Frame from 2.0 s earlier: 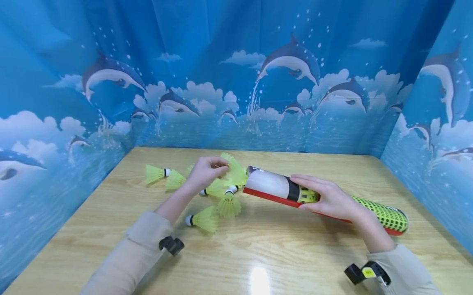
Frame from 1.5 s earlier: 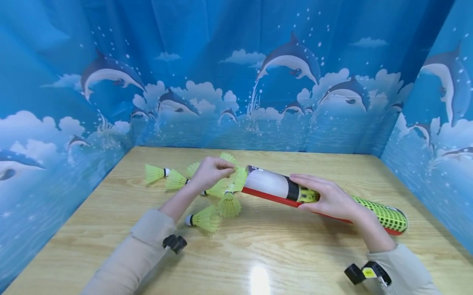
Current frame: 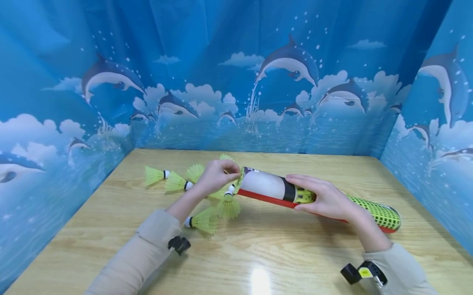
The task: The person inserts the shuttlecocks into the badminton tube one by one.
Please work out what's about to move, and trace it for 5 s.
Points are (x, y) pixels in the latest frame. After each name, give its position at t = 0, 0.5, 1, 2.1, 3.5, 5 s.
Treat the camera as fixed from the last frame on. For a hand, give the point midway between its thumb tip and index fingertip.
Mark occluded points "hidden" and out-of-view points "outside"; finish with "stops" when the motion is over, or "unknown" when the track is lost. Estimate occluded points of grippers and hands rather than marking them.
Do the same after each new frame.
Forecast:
yellow shuttlecock: (203, 221) (203, 221) (203, 221) (203, 221) (199, 220) (217, 186)
left hand: (240, 176) (242, 175) (243, 175) (216, 194) (207, 212) (211, 180)

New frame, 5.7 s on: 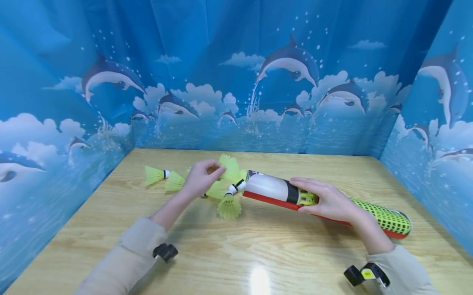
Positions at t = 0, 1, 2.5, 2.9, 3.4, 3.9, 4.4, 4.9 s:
yellow shuttlecock: (233, 175) (240, 177) (244, 181) hidden hidden hidden hidden hidden
left hand: (224, 170) (233, 178) (244, 187) (247, 186) (246, 189) (240, 188) (230, 195) (228, 202)

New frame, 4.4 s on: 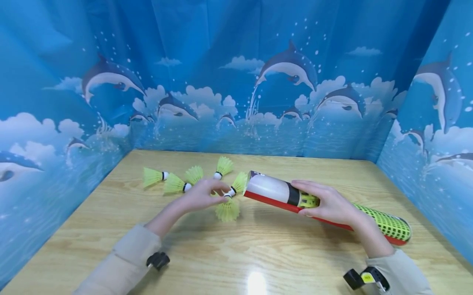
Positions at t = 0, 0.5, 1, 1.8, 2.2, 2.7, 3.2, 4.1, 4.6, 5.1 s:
yellow shuttlecock: (228, 209) (228, 209) (228, 208) (223, 210) (226, 195) (234, 182) (239, 182) (239, 186) stops
left hand: (229, 196) (227, 204) (225, 203) (219, 199) (220, 188) (225, 176) (233, 176) (236, 179) (236, 180) (239, 182)

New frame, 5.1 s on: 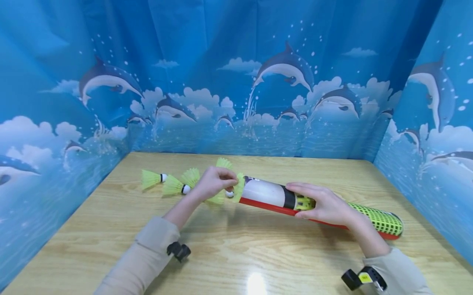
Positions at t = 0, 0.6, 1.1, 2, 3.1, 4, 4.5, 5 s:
left hand: (237, 183) (240, 185) (243, 185) (233, 183) (183, 178) (163, 181) (166, 186) (165, 189)

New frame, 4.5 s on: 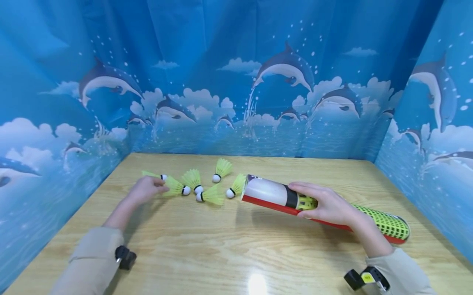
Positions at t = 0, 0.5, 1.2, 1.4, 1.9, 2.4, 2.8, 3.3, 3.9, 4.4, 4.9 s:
yellow shuttlecock: (175, 188) (174, 188) (185, 181) (193, 181) (210, 184) (223, 184) (232, 186) (234, 186) (239, 188) (241, 188) (242, 185)
left hand: (166, 187) (165, 190) (173, 182) (181, 181) (199, 184) (211, 185) (221, 189) (227, 189) (235, 189) stops

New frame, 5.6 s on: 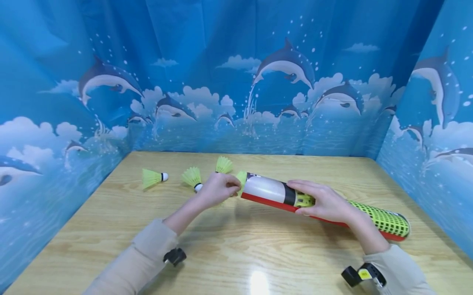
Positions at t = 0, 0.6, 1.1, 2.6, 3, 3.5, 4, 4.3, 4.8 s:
left hand: (240, 189) (243, 191) (245, 191) (199, 175) (170, 168) (142, 162) (141, 173) (144, 175) (145, 180)

